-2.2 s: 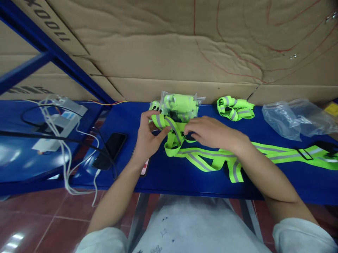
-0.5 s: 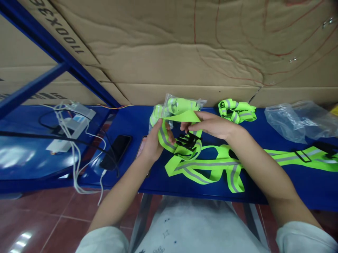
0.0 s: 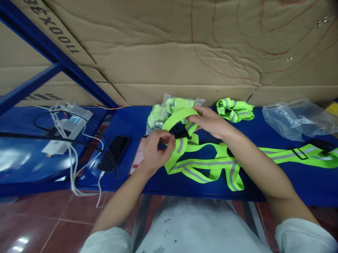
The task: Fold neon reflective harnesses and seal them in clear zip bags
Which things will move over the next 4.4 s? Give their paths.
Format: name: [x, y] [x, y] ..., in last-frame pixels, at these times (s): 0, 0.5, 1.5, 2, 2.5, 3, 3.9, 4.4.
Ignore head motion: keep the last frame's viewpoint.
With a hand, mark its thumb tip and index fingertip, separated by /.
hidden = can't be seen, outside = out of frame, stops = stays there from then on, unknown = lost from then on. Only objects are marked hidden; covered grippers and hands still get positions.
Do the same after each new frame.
neon reflective harness: [209, 156] [208, 157] [217, 148] [219, 153] [212, 160] [220, 156] [220, 153] [223, 150]
left hand: [173, 139]/[172, 137] [175, 141]/[171, 129] [127, 108]/[128, 110] [146, 126]/[149, 126] [137, 124]/[139, 130] [145, 120]/[147, 123] [145, 111]/[144, 113] [133, 112]/[136, 113]
right hand: [186, 119]/[185, 118] [186, 100]/[186, 114] [237, 139]/[247, 146] [216, 141]/[208, 127] [175, 148]/[169, 153] [217, 143]/[209, 135] [209, 133]/[210, 113] [231, 125]/[223, 119]

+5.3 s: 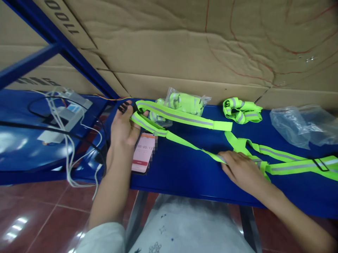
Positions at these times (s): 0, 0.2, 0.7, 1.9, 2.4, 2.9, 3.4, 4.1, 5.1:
neon reflective harness: [230, 144] [231, 147] [223, 145] [226, 146] [228, 146] [234, 145] [231, 150] [229, 153] [215, 142]
left hand: [131, 107]/[131, 104] [129, 106]/[128, 102] [122, 105]/[120, 102] [136, 109]/[122, 96] [176, 146]/[198, 142] [201, 156]/[206, 154] [187, 151]/[194, 152] [190, 152]/[199, 141] [97, 88]/[97, 83]
right hand: [224, 162]/[218, 158] [231, 165]/[227, 156] [236, 163]/[232, 152] [250, 161]/[247, 145] [236, 162]/[228, 146] [237, 141]/[234, 138] [248, 163]/[235, 158] [220, 180]/[221, 164] [208, 155]/[219, 150]

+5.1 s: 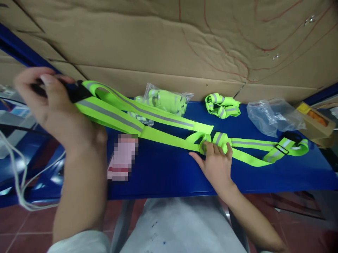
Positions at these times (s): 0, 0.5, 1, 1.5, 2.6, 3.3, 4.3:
neon reflective harness: [198, 139] [188, 136] [194, 138] [215, 142] [220, 140] [219, 145] [211, 147]
left hand: [45, 84]/[43, 78] [55, 88]/[59, 81] [76, 90]/[77, 86] [175, 139]/[182, 132] [163, 132]/[173, 129] [160, 125]/[165, 118] [160, 122]/[162, 114]
right hand: [193, 152]/[204, 146] [230, 152]/[223, 145] [236, 147]/[234, 145] [219, 151]/[224, 148] [234, 153]/[240, 139] [244, 149]/[239, 155] [251, 155]/[252, 158]

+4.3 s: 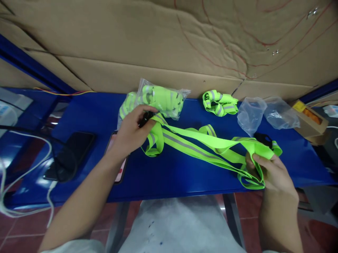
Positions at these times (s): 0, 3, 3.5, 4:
neon reflective harness: [209, 146] [193, 138] [177, 133] [178, 128]
left hand: [155, 121]/[157, 112] [93, 105]/[62, 97] [58, 96]/[29, 94] [4, 64]/[27, 85]

